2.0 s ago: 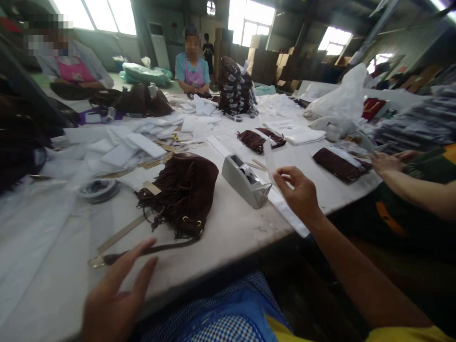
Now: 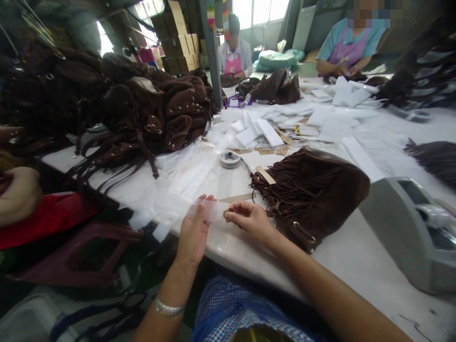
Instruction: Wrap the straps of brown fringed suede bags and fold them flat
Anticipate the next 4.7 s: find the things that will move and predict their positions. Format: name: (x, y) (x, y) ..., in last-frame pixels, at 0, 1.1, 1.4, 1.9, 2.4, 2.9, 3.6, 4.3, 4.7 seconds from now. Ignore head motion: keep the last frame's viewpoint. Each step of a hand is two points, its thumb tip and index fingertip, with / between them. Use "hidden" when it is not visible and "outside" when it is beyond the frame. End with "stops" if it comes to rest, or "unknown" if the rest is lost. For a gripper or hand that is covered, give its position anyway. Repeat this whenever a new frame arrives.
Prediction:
clear plastic sleeve: (196, 208) (207, 211) (209, 211) (211, 211) (215, 211) (216, 211) (220, 207) (225, 208) (228, 211)
left hand: (204, 204)/(206, 198) (212, 206)/(214, 206) (217, 205)/(218, 206) (222, 209)/(222, 207) (225, 212)/(229, 209) (227, 213)/(229, 211) (220, 208)/(221, 203) (235, 217)/(232, 209) (246, 224)/(243, 217)
right hand: (225, 216)/(226, 214) (228, 214)/(230, 216) (229, 215)/(231, 218) (230, 219)/(229, 212) (229, 222)/(230, 205) (238, 222)/(230, 205) (237, 217)/(231, 214) (251, 224)/(240, 208) (261, 232)/(250, 212)

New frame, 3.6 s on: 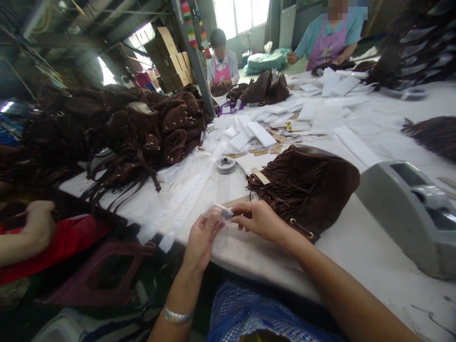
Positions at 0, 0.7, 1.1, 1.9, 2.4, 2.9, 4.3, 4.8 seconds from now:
brown fringed suede bag with buckle strap: (308, 188) (306, 187) (306, 187) (304, 190) (305, 191) (301, 194) (297, 184) (293, 190)
clear plastic sleeve: (216, 213) (221, 213) (224, 215) (227, 211) (236, 211) (251, 219) (260, 224) (230, 236)
left hand: (215, 214)/(217, 209) (231, 220)/(229, 213) (241, 226)/(240, 220) (249, 228)/(245, 220) (258, 229)/(251, 216) (268, 233)/(261, 219) (228, 219)/(229, 215) (229, 240)/(225, 228)
right hand: (233, 220)/(226, 218) (246, 225)/(236, 211) (256, 232)/(245, 214) (269, 238)/(255, 218) (291, 244)/(272, 221) (300, 249)/(288, 227) (304, 235)/(299, 232) (240, 243)/(236, 230)

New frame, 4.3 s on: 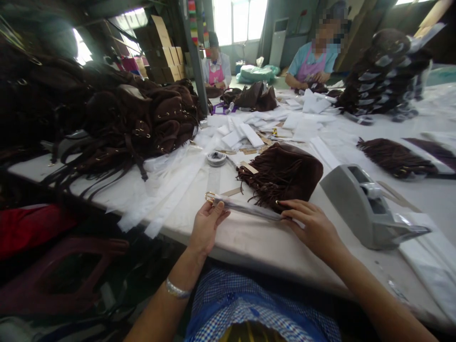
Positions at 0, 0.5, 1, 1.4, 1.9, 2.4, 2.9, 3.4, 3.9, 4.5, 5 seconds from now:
brown fringed suede bag with buckle strap: (282, 175) (281, 177) (281, 180) (284, 181) (295, 187) (296, 185) (290, 178) (288, 179) (290, 174) stops
clear plastic sleeve: (249, 209) (224, 216) (226, 230) (263, 270) (286, 283) (305, 257) (292, 231) (287, 225) (302, 215) (298, 211) (288, 212)
left hand: (222, 203)/(222, 201) (223, 220)/(219, 210) (219, 231)/(217, 229) (261, 266)/(260, 252) (291, 268)/(285, 263) (290, 250)/(309, 243) (293, 229)/(286, 224) (292, 227)/(283, 230) (290, 218)/(287, 214) (296, 218)/(303, 211) (285, 219)/(287, 214)
right hand: (285, 219)/(281, 217) (234, 221)/(230, 211) (231, 236)/(229, 230) (268, 291)/(264, 273) (294, 297)/(291, 276) (309, 270)/(301, 241) (300, 253)/(304, 227) (297, 242)/(291, 230) (308, 227)/(301, 224) (306, 217)/(298, 207) (294, 221)/(299, 203)

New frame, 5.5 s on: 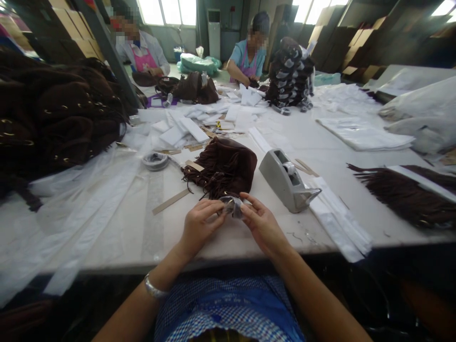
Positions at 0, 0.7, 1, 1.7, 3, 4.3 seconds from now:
brown fringed suede bag with buckle strap: (225, 167) (226, 168) (225, 167) (225, 167) (219, 170) (206, 173)
clear plastic sleeve: (233, 206) (232, 201) (233, 204) (233, 202) (217, 193) (203, 194)
cardboard strip: (195, 166) (195, 166) (195, 166) (195, 166) (195, 166) (195, 136)
left hand: (225, 214)/(229, 208) (230, 208)/(228, 201) (229, 210)/(230, 203) (229, 202)/(232, 195) (214, 206)/(216, 194) (196, 200)/(197, 194)
right hand: (244, 206)/(242, 194) (238, 207)/(240, 196) (236, 209)/(239, 194) (234, 215)/(240, 197) (216, 204)/(221, 195) (195, 141)/(194, 141)

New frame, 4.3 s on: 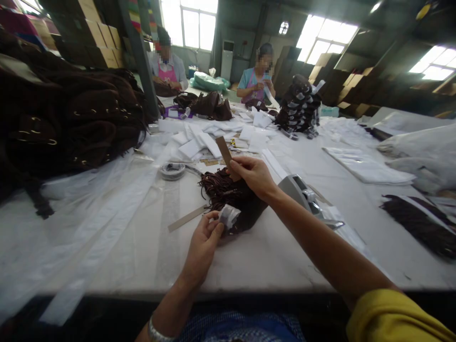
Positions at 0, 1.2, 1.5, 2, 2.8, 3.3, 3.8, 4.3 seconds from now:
brown fringed suede bag with buckle strap: (234, 195) (250, 191) (250, 190) (245, 192) (245, 192) (245, 193) stops
clear plastic sleeve: (229, 217) (239, 219) (245, 220) (242, 222) (243, 222) (245, 225) (244, 228) (251, 231)
cardboard strip: (227, 158) (232, 216) (228, 212) (228, 217) (239, 224) (228, 226) (230, 230) (234, 234)
left hand: (224, 223)/(221, 215) (238, 226)/(231, 215) (241, 229)/(237, 218) (239, 231)/(229, 217) (241, 231)/(238, 228) (244, 236)/(240, 230) (240, 239)/(239, 234) (243, 242)/(246, 241)
right hand: (229, 163)/(224, 162) (246, 226)/(238, 224) (249, 228)/(239, 232) (245, 231)/(238, 227) (262, 221)/(253, 227) (249, 236)/(245, 234) (244, 240)/(248, 237) (250, 245)/(249, 246)

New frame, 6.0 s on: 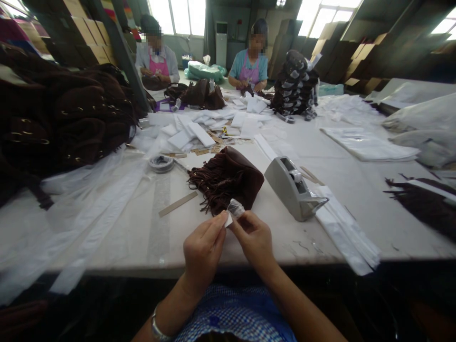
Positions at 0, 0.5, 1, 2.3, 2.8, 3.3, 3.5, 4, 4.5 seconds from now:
clear plastic sleeve: (235, 209) (240, 208) (238, 209) (226, 204) (225, 202) (226, 201) (228, 202) (230, 206) (231, 207)
cardboard strip: (228, 219) (233, 215) (234, 217) (229, 212) (228, 211) (229, 210) (231, 210) (230, 214) (231, 214)
piece of clear tape: hidden hidden hidden (328, 190) (320, 210) (293, 226) (255, 227) (236, 212) (234, 213)
left hand: (222, 228)/(230, 215) (228, 227)/(234, 212) (239, 223)/(235, 212) (230, 217)/(222, 208) (229, 214)/(222, 205) (230, 214)/(224, 205) (231, 214)/(226, 206) (230, 218)/(228, 208) (231, 218)/(231, 208)
right hand: (230, 219)/(233, 224) (238, 217)/(235, 222) (242, 217)/(240, 211) (343, 195)/(341, 197) (322, 210)/(324, 213) (297, 228)/(297, 231) (260, 229)/(259, 229) (239, 213)/(238, 214) (238, 211)/(236, 203)

